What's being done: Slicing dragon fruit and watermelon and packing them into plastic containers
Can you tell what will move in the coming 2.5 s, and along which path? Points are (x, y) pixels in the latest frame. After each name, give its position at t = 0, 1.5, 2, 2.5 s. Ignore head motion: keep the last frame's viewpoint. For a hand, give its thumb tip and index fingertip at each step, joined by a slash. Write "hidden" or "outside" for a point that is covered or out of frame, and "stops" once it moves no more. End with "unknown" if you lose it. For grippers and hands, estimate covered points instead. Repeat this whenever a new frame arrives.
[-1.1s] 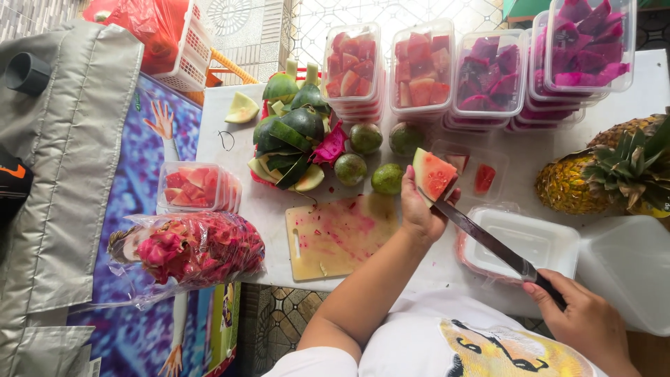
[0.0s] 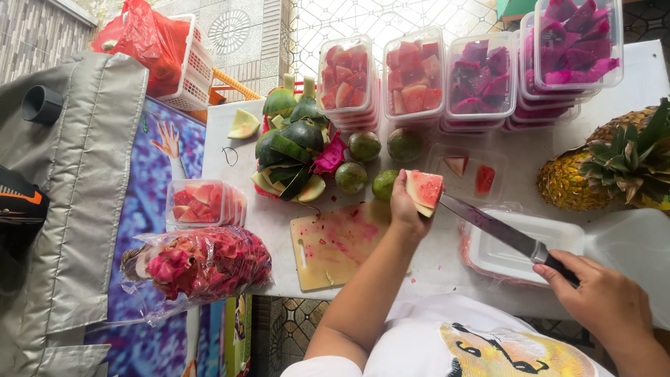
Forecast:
watermelon wedge: (423, 191) (417, 190) (414, 202) (412, 224)
large knife with black handle: (510, 237) (494, 234) (518, 235) (519, 245)
left hand: (404, 171)/(420, 174) (393, 175)/(403, 173) (402, 176)/(433, 182) (425, 198)/(435, 221)
right hand: (540, 270)/(554, 254) (526, 275)/(538, 259) (561, 269)/(575, 253) (564, 272)/(576, 252)

